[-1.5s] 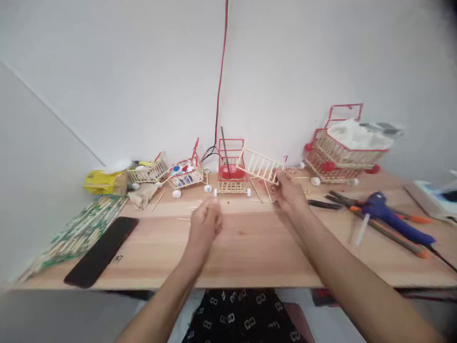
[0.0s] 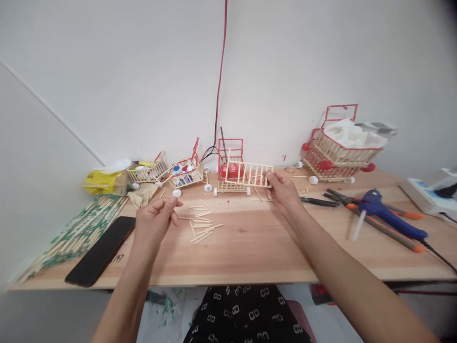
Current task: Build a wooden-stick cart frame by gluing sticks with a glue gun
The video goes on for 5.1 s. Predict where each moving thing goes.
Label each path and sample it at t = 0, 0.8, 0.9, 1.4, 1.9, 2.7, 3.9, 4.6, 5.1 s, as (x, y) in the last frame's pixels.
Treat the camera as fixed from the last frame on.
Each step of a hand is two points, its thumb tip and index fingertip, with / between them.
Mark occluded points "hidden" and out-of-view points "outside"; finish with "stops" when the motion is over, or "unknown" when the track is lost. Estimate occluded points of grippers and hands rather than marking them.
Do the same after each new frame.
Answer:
ladder-shaped wooden stick frame: (248, 173) (263, 165) (262, 164) (249, 176) (244, 181) (243, 202) (251, 215) (255, 215) (255, 215)
short wooden stick: hidden hidden hidden hidden (197, 195) (208, 193) (197, 204) (233, 209) (248, 197)
left hand: (176, 199)/(180, 202) (177, 187)/(180, 191) (138, 182)/(144, 194) (207, 202)/(208, 203) (199, 197)/(201, 196) (213, 196)/(210, 200) (200, 206)/(199, 209) (235, 206)/(238, 206) (251, 191)/(249, 195)
right hand: (267, 171)/(267, 180) (278, 166)/(275, 170) (279, 166)/(276, 169) (268, 171)/(266, 179) (261, 175)/(260, 182) (253, 192)/(258, 199) (267, 199)/(274, 210) (267, 208)/(268, 219) (300, 220)/(295, 232)

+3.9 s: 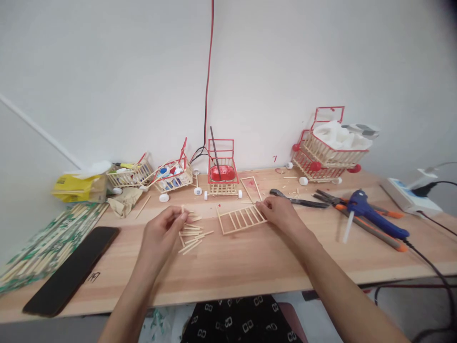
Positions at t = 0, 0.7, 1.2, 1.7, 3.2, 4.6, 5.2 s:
ladder-shaped wooden stick frame: (242, 219) (255, 225) stops
short wooden stick: (184, 212) (222, 218) (239, 204) (243, 210) hidden (242, 219) (242, 218)
blue hot glue gun: (366, 209) (366, 209) (366, 209) (364, 205) (296, 224) (302, 230) (304, 230)
left hand: (186, 214)/(187, 218) (224, 215)/(228, 213) (242, 199)/(240, 201) (248, 208)/(246, 206) (137, 241)/(134, 243) (245, 221)/(248, 222) (245, 221)/(248, 222)
right hand: (258, 203)/(266, 213) (259, 216)/(260, 228) (293, 228)/(288, 241) (368, 216)/(373, 209) (292, 237)/(284, 245) (290, 241)/(293, 255) (292, 243)/(289, 249)

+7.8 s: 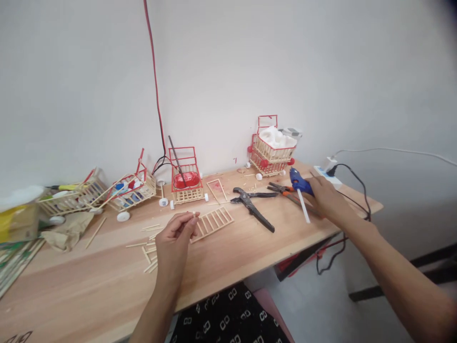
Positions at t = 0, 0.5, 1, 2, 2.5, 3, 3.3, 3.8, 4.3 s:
ladder-shaped wooden stick frame: (211, 223) (211, 223) (211, 223) (210, 224) (211, 224) (211, 226) (211, 225) (200, 206) (194, 202)
short wooden stick: (196, 216) (187, 217) (198, 221) (222, 198) (224, 202) (224, 202) (227, 199) (203, 224) (191, 218)
blue hot glue gun: (301, 183) (303, 194) stops
left hand: (197, 218)/(198, 215) (190, 220)/(190, 217) (201, 223)/(199, 222) (189, 224)/(184, 228) (185, 226)/(185, 229) (183, 224)/(185, 222) (192, 222)/(187, 222) (183, 216)/(181, 218) (179, 217)/(177, 218)
right hand: (300, 190)/(301, 187) (309, 198)/(310, 187) (205, 223)/(203, 224) (222, 205)/(221, 202) (225, 207)/(225, 204) (224, 207)/(224, 204) (225, 204)/(226, 201) (201, 220)/(201, 220) (195, 219)/(196, 221)

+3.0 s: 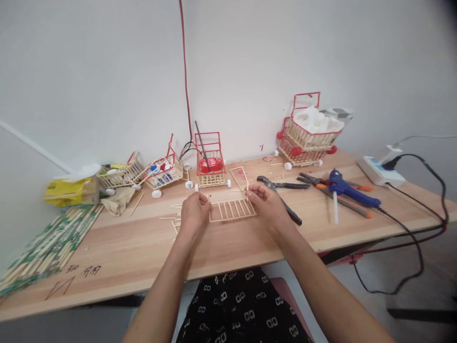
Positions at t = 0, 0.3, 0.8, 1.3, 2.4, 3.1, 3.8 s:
ladder-shaped wooden stick frame: (233, 210) (233, 209) (224, 189) (218, 184) (223, 183) (222, 182) (230, 180)
short wooden stick: (247, 188) (250, 185) (225, 206) (213, 200) (212, 201) (210, 201) (215, 198)
left hand: (206, 205)/(207, 204) (214, 204)/(209, 204) (207, 197)/(204, 199) (203, 197)/(201, 199) (204, 198)/(203, 199) (202, 196)/(201, 196) (207, 190)/(204, 189)
right hand: (246, 192)/(247, 190) (248, 189)/(249, 187) (223, 202)/(223, 203) (217, 201)/(219, 203) (215, 200)/(215, 203) (226, 194)/(227, 197) (226, 204)/(225, 208)

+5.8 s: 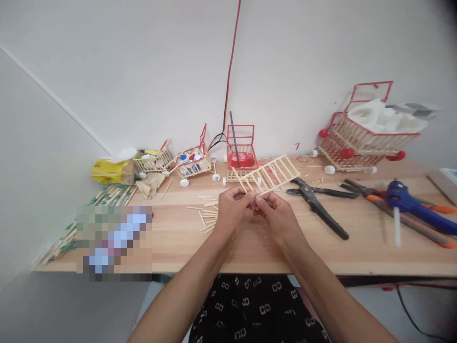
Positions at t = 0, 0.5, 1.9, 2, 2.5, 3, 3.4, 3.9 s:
ladder-shaped wooden stick frame: (268, 176) (273, 178) (276, 179) (274, 179) (278, 179) (273, 179) (273, 181) (268, 181)
left hand: (257, 192)/(255, 197) (263, 193)/(260, 197) (265, 194)/(262, 196) (264, 194)/(261, 196) (260, 184)/(255, 189) (261, 191)/(255, 189) (262, 194)/(257, 191) (252, 188)/(250, 189)

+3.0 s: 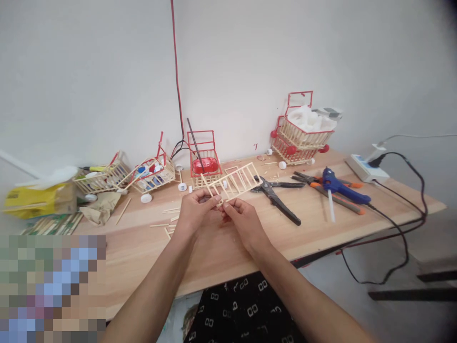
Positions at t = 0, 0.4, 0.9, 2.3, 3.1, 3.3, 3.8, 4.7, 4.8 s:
blue hot glue gun: (336, 186) (336, 186) (336, 186) (301, 206) (262, 212) (263, 212) (262, 212) (267, 207) (268, 203)
right hand: (224, 204)/(224, 210) (224, 203)/(224, 209) (221, 210)/(216, 212) (297, 220)/(287, 218) (261, 227)/(258, 228) (262, 226)/(256, 219) (262, 227)/(254, 215) (264, 222)/(259, 215) (265, 217)/(259, 214)

